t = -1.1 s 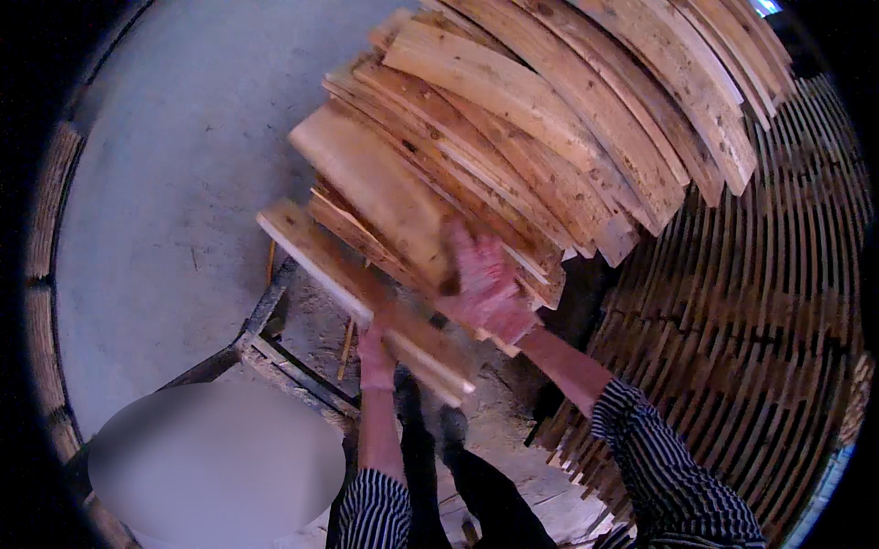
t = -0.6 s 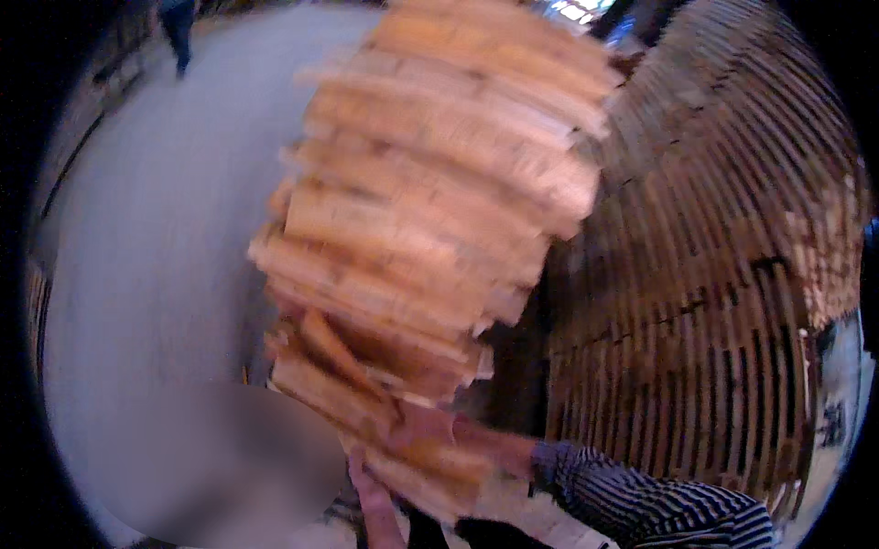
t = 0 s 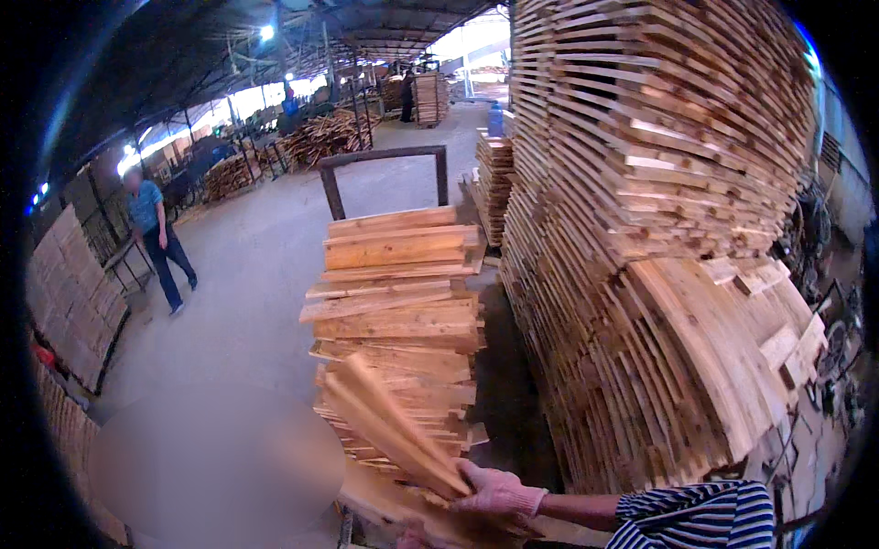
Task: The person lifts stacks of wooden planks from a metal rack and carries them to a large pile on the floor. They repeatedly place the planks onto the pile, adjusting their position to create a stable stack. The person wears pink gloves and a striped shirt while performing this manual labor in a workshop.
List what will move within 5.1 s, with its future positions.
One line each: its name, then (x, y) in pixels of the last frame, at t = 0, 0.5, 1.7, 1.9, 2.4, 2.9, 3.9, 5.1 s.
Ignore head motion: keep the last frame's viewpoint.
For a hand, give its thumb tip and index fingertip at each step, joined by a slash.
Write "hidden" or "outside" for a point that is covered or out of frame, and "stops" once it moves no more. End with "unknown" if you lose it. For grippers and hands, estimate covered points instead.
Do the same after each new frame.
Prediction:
bundle of wooden planks: (426, 511) (537, 546) (758, 391) (726, 398) (772, 382) (763, 379) (800, 340) (686, 389)
wide wooden plank: (401, 425) (520, 451) (805, 352) (771, 355) (763, 315) stops
left hand: (421, 489)/(429, 479) (482, 527)/(493, 490) (750, 309)/(737, 299) (708, 332)/(702, 319) (760, 311)/(737, 317) (763, 312)/(742, 320) (788, 294)/(772, 303) (697, 339)/(659, 348)
right hand: (459, 505)/(461, 467) (544, 547)/(561, 478) (804, 357)/(791, 318) (769, 342)/(766, 326) (789, 351)/(768, 332) (769, 331)/(766, 324) (814, 338)/(793, 314) (781, 314)/(780, 298)

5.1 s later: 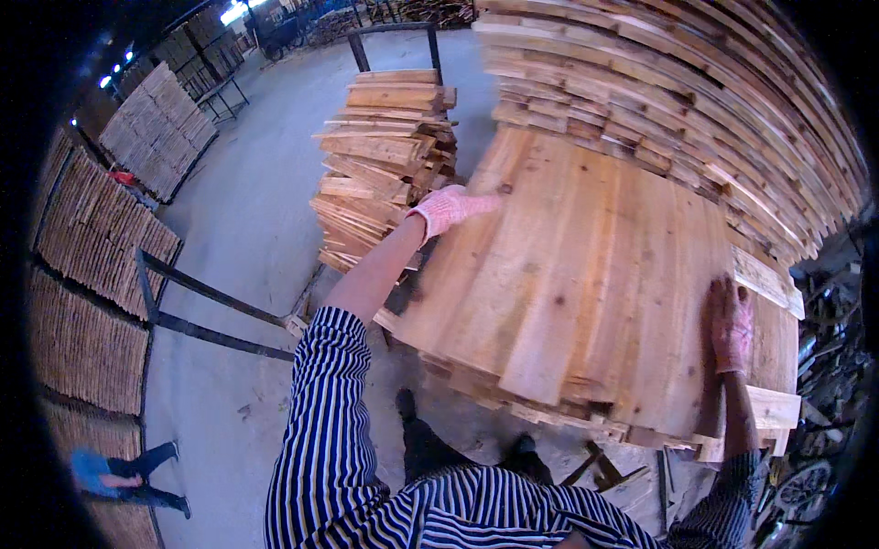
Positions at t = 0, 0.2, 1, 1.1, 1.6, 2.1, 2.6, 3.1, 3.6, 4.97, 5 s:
bundle of wooden planks: (460, 247) (512, 193) stops
narrow wooden plank: hidden (391, 327) (391, 327) (391, 327) (372, 323) (364, 199) (383, 210) (381, 221) (377, 223) (581, 121) (583, 146)
stack of several wooden planks: (385, 158) (385, 158) (385, 158) (385, 158) (385, 158) (385, 158) (365, 189) (354, 200) hidden (508, 140) (513, 162)
left hand: (490, 203)/(473, 204) (407, 213)/(413, 220) (368, 330)/(366, 337) (366, 328)/(360, 337) (341, 294)/(340, 300) (320, 172)/(338, 171) (354, 182)/(365, 185) (345, 194)/(360, 200) unknown
right hand: (717, 298)/(727, 279) (725, 303)/(740, 283) (387, 250)/(395, 241) (380, 252)/(390, 245) (366, 292)/(372, 272) (356, 183)/(358, 162) (387, 186)/(412, 178) (349, 198)/(372, 195) (334, 179)/(347, 188) (531, 153)/(669, 119) (548, 166)/(678, 135)

